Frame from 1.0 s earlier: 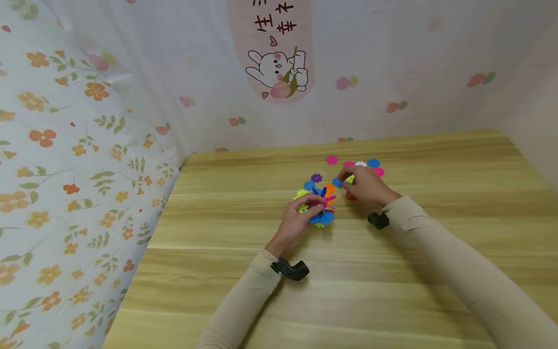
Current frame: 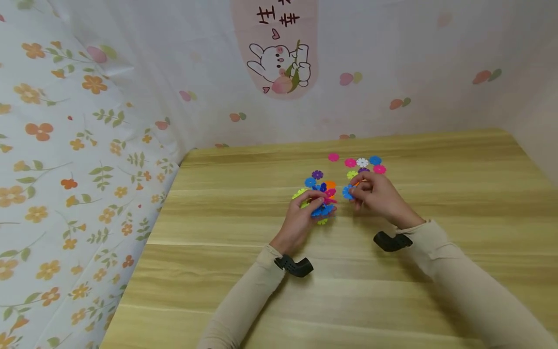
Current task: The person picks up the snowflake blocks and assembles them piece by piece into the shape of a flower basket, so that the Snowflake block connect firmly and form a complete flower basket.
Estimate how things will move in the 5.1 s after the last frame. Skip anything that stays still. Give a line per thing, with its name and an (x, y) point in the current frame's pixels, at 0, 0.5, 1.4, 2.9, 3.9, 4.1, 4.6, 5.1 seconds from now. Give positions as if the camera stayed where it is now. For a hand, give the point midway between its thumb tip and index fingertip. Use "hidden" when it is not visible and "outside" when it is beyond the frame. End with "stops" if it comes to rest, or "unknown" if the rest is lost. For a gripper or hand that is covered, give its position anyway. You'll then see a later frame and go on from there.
multicolored snowflake block basket assembly: (321, 204) (326, 201) (329, 202) (325, 207) (327, 208) (322, 209) (326, 213) (326, 215)
red snowflake block: hidden hidden hidden (349, 199) (341, 207) (337, 208) (341, 213) (341, 216)
purple snowflake block: (378, 177) (378, 177) (378, 177) (378, 177) (378, 177) (376, 177) (372, 177) (377, 191)
right hand: (352, 190) (348, 191) (349, 194) (354, 197) (348, 202) (364, 189) (378, 181) (380, 193)

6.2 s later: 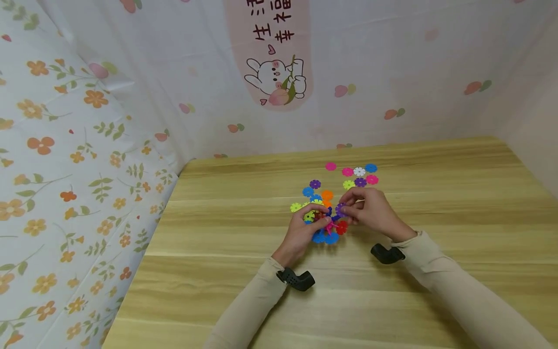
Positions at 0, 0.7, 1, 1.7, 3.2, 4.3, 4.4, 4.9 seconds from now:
red snowflake block: (342, 227) (345, 226) (344, 225) (331, 227) (333, 234) (335, 237) (333, 235) hidden
purple snowflake block: (340, 208) (341, 208) (342, 208) (341, 219) (344, 225) (347, 229) (346, 227) hidden
orange snowflake block: (358, 193) (358, 193) (358, 193) (358, 193) (346, 207) (345, 213) (342, 213) hidden
left hand: (333, 215) (336, 214) (337, 213) (326, 204) (333, 208) (333, 206) (328, 204) (321, 201)
right hand: (345, 208) (346, 208) (347, 211) (348, 211) (349, 209) (351, 222) (352, 221) (348, 215)

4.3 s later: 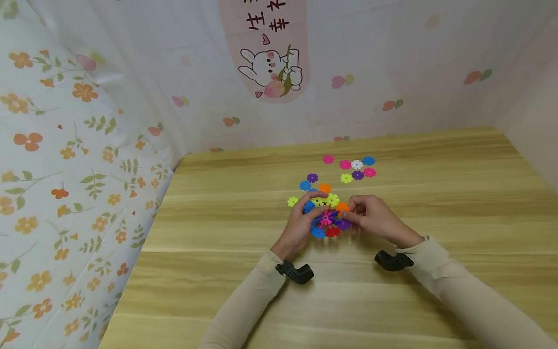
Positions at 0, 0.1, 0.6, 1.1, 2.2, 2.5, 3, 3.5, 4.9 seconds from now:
purple snowflake block: (357, 174) (357, 174) (357, 174) (357, 174) (357, 174) (357, 177) (340, 186) (335, 197) (334, 211)
left hand: (330, 200) (325, 199) (318, 196) (330, 198) (320, 199) (325, 198) (329, 205) (328, 205) (320, 205)
right hand: (348, 216) (349, 216) (345, 209) (343, 207) (365, 178) (363, 179) (347, 184) (339, 194) (372, 175)

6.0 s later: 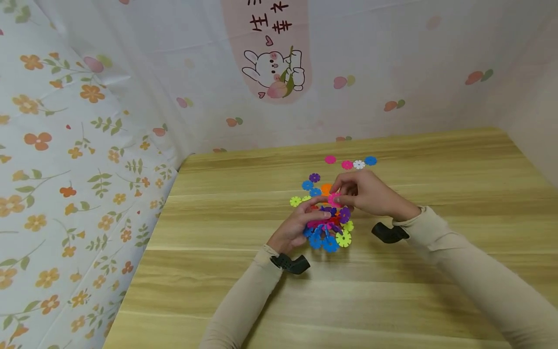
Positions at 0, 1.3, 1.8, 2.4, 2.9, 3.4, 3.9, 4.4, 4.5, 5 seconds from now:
multicolored snowflake block basket assembly: (329, 229) (320, 207) (323, 222) (325, 222) (329, 222) (330, 221) (331, 219) (326, 211) (324, 211) (329, 226)
pink snowflake block: (334, 200) (338, 202) (341, 219) (342, 219) (347, 219) (350, 221) (348, 222) (342, 218) (337, 221) (333, 240)
yellow snowflake block: (347, 178) (347, 178) (346, 178) (350, 188) (345, 202) (345, 203) (344, 202) (346, 201) (341, 208) (345, 229)
left hand: (335, 207) (318, 192) (327, 205) (327, 203) (330, 204) (334, 207) (335, 203) (325, 198) (324, 201) (333, 213)
right hand: (338, 198) (345, 196) (352, 180) (354, 188) (350, 202) (350, 204) (350, 205) (349, 201) (346, 202) (362, 170)

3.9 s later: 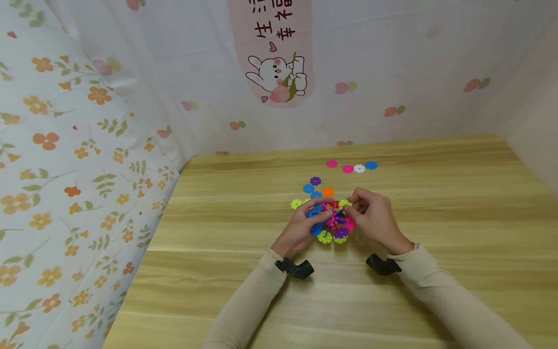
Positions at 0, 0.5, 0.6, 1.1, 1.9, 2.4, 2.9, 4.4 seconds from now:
pink snowflake block: (349, 224) (343, 220) (338, 223) (334, 242) (332, 240) (329, 233) (331, 233) (340, 233)
yellow snowflake block: (344, 205) (346, 203) (341, 210) (345, 231) (345, 229) (340, 221) (342, 222) (348, 222)
white snowflake block: (359, 169) (359, 169) (359, 169) (359, 169) (370, 199) (365, 198) (343, 203) (345, 205)
left hand: (336, 206) (326, 200) (325, 204) (334, 215) (334, 215) (329, 210) (330, 207) (338, 207)
right hand: (351, 208) (349, 203) (347, 205) (363, 173) (373, 202) (366, 204) (346, 202) (352, 207)

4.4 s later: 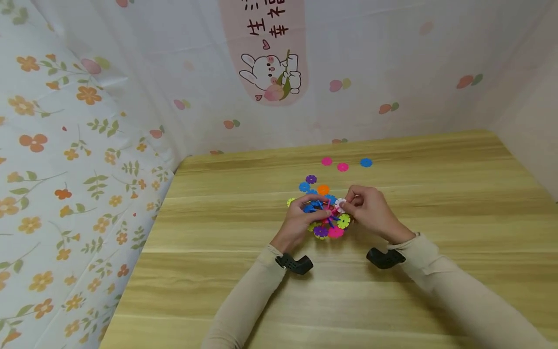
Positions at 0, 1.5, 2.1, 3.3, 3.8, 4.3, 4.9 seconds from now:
multicolored snowflake block basket assembly: (327, 217) (328, 230) (328, 230) (332, 224) (327, 200) (320, 212) (319, 209)
yellow snowflake block: (344, 221) (327, 243) (326, 237) (341, 234) (324, 205) hidden hidden
white snowflake block: (340, 204) (342, 239) (340, 232) (349, 225) (335, 210) (319, 224) (309, 219)
pink snowflake block: (343, 167) (359, 206) (362, 207) (345, 208) (348, 202) hidden hidden
blue snowflake block: (366, 163) (366, 163) (366, 163) (366, 163) (366, 163) (366, 163) (366, 209)
left hand: (333, 206) (328, 210) (326, 209) (330, 208) (318, 189) (314, 195) (318, 198)
right hand: (347, 206) (360, 209) (364, 210) (351, 212) (349, 202) (361, 176) (368, 212)

